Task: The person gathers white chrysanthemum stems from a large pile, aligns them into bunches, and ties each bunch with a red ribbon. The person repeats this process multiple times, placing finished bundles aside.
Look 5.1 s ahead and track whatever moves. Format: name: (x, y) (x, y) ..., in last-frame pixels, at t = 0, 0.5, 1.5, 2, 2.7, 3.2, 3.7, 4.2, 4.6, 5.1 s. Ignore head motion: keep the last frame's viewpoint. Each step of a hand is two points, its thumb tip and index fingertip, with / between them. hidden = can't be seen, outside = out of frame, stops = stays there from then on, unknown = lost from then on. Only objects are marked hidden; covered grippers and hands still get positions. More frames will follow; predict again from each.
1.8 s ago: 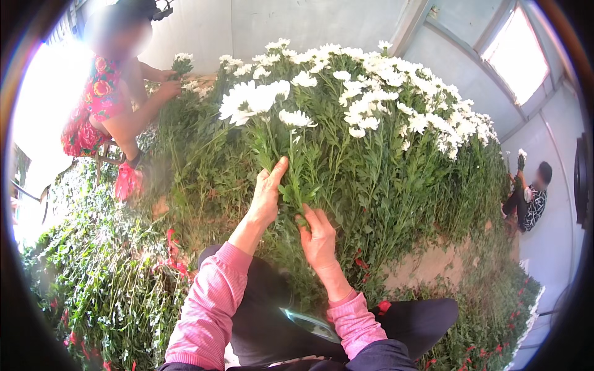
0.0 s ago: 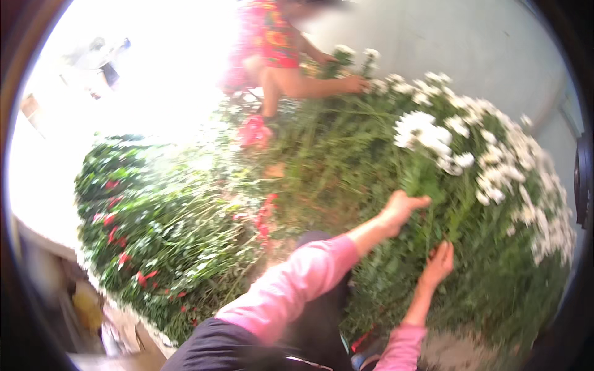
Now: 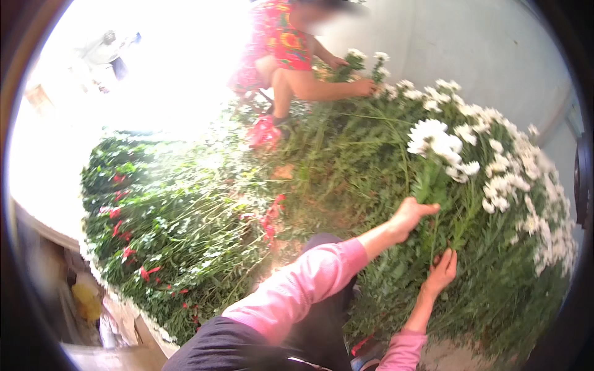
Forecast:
bunch of white chrysanthemums: (429, 185) (450, 201) (466, 231) (470, 243) (483, 240) (475, 237) (382, 182) (417, 191) (438, 197) (438, 196)
white chrysanthemum stem: (457, 232) (473, 247) (460, 264) hidden hidden hidden hidden hidden hidden hidden
left hand: (436, 215)/(434, 219) (456, 217)/(455, 219) (470, 250)/(470, 245) (464, 273)/(471, 255) (465, 248)/(469, 244) (465, 263)/(462, 254) (396, 182)/(393, 189) (428, 200)/(421, 204) (445, 207)/(431, 208) (443, 204)/(429, 204)
right hand: (446, 258)/(442, 255) (459, 262)/(457, 255) (440, 282)/(452, 274) (470, 260)/(489, 247) (486, 250)/(497, 243) (484, 242)/(497, 233) (370, 283)/(367, 276) (455, 264)/(464, 261) (459, 268)/(467, 265) (461, 271)/(465, 270)

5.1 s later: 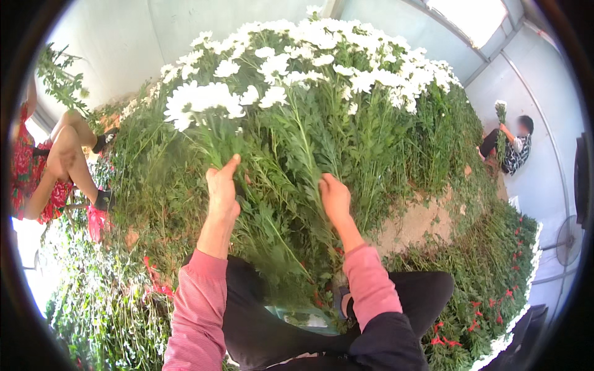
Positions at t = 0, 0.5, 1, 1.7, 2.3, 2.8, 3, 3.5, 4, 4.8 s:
bunch of white chrysanthemums: (223, 153) (186, 166) (171, 172) (175, 169) (161, 169) (161, 170) (162, 170) (175, 162) (188, 147) (190, 154)
white chrysanthemum stem: hidden hidden hidden (253, 175) (240, 174) (242, 172) (243, 175) (223, 171) (243, 176) (235, 176)
left hand: (233, 155)/(223, 166) (200, 162)/(198, 171) (187, 169)/(184, 178) (192, 167)/(190, 176) (178, 169)/(175, 178) (178, 167)/(181, 173) (178, 168)/(178, 175) (193, 160)/(201, 164) (185, 153)/(214, 150) (203, 155)/(210, 172)
right hand: (321, 182)/(324, 177) (310, 180)/(310, 172) (290, 179)/(291, 175) (241, 189)/(260, 176) (231, 192)/(246, 178) (244, 187)/(250, 176) (239, 179)/(247, 176) (228, 193)/(235, 192) (244, 202)/(253, 213) (240, 198)/(242, 191)

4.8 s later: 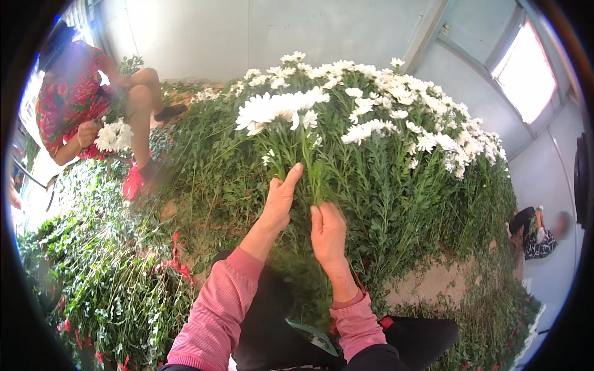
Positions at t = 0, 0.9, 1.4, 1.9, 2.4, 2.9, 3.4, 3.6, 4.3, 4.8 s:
bunch of white chrysanthemums: (283, 158) (273, 169) (280, 163) (305, 170) (203, 114) (364, 261) (321, 278) (325, 284) (327, 281) (315, 267)
white chrysanthemum stem: hidden (360, 192) (347, 185) (329, 193) hidden hidden hidden hidden hidden hidden
left hand: (299, 163)/(292, 179) (290, 175)/(289, 176) (298, 173)/(297, 176) (318, 183)/(321, 181) (227, 105)/(222, 91) (339, 295)/(354, 260) (276, 271)/(291, 264) (288, 281)/(302, 265) (313, 292)/(332, 263) (311, 291)/(316, 265)
right hand: (315, 210)/(317, 204) (349, 199)/(355, 193) (350, 202)/(351, 195) (328, 214)/(328, 202) (377, 241)/(380, 237) (355, 299)/(368, 254) (353, 312)/(354, 289) (339, 314)/(345, 297) (381, 321)/(393, 281) (420, 328)/(431, 262)

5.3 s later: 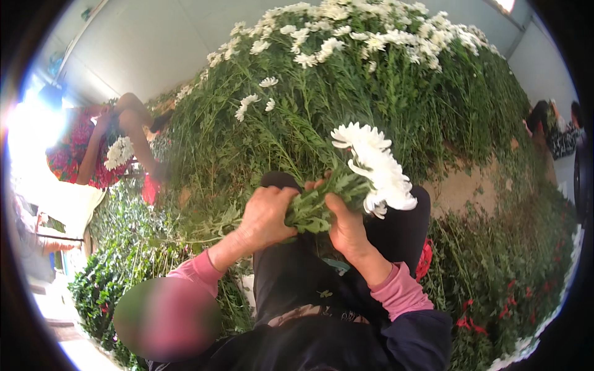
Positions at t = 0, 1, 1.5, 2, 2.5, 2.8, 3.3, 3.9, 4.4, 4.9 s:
bunch of white chrysanthemums: (316, 202) (189, 151) (232, 61) (342, 46) (371, 160) (374, 163) (376, 181) (335, 166) (350, 164) (344, 159)
white chrysanthemum stem: hidden (294, 135) (323, 86) (358, 74) (391, 195) (398, 219) hidden hidden hidden hidden
left hand: (297, 226)/(294, 190) (206, 163)/(205, 161) (246, 68)/(254, 58) (339, 74)/(346, 55) (348, 187)/(353, 163) (344, 186)/(341, 168) (343, 209)/(348, 182) (318, 196)/(321, 178) (334, 190)/(340, 174) (332, 185)/(337, 176)
right hand: (321, 200)/(322, 174) (298, 145)/(296, 147) (327, 110)/(319, 109) (316, 128)/(324, 115) (413, 189)/(413, 170) (406, 218)/(408, 202) (395, 204)/(399, 195) (400, 212)/(394, 204) (411, 233)/(407, 230) (409, 259)/(409, 252)

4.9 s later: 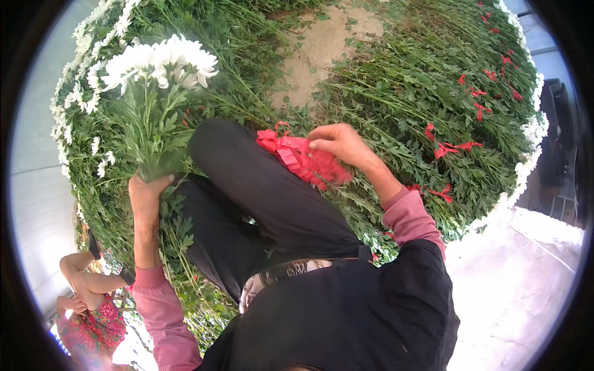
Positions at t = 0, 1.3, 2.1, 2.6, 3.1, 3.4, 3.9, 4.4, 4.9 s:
bunch of white chrysanthemums: (155, 148) (156, 148) (117, 145) (185, 101) (198, 101) (197, 97) (112, 123) (99, 142) (103, 169)
red ribbon: (320, 156) (340, 123) (302, 86) (217, 121) (223, 133) (219, 121) (229, 102) (169, 155) (150, 152)
left hand: (168, 177)/(167, 163) (167, 176)/(168, 163) (129, 179)/(130, 163) (194, 114)/(200, 95) (206, 119)/(210, 106) (201, 120)/(206, 110) (119, 128)/(127, 101) (107, 151)/(115, 129) (105, 166)/(113, 146)
right hand: (312, 149)/(309, 142) (364, 121)/(365, 110) (313, 56)/(305, 72) (225, 90)/(211, 112) (231, 102)/(230, 126) (219, 136)/(225, 126) (323, 98)/(325, 102) (271, 104)/(269, 66) (171, 140)/(186, 137)

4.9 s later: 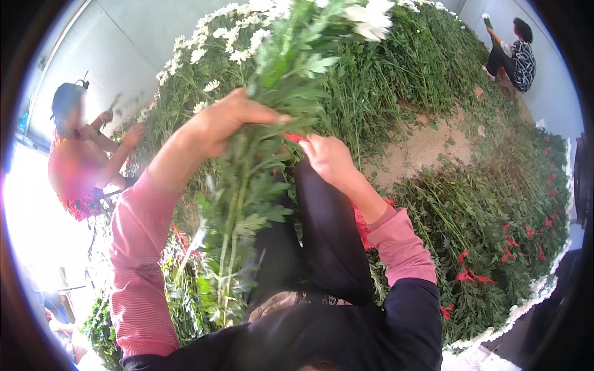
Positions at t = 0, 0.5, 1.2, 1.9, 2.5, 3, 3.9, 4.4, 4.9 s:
bunch of white chrysanthemums: (269, 116) (285, 143) (287, 184) (292, 178) stops
red ribbon: (293, 138) (269, 103) (297, 152) (310, 142) (295, 164) (303, 160) (301, 155) (294, 166) (295, 171)
left hand: (284, 118)/(280, 109) (305, 146)/(285, 132) (315, 172)/(307, 176) (306, 153)/(311, 165) (301, 167)/(300, 160) (295, 158)/(292, 152) (302, 173)/(305, 170) (295, 175)/(297, 173) (297, 159)/(298, 154)
right hand: (303, 143)/(312, 149) (307, 177)/(313, 173) (347, 100)/(320, 112) (324, 155)/(318, 152) (307, 168)/(312, 165) (312, 155)/(309, 155) (307, 170)/(312, 168) (306, 201)/(305, 195) (309, 163)/(308, 157)

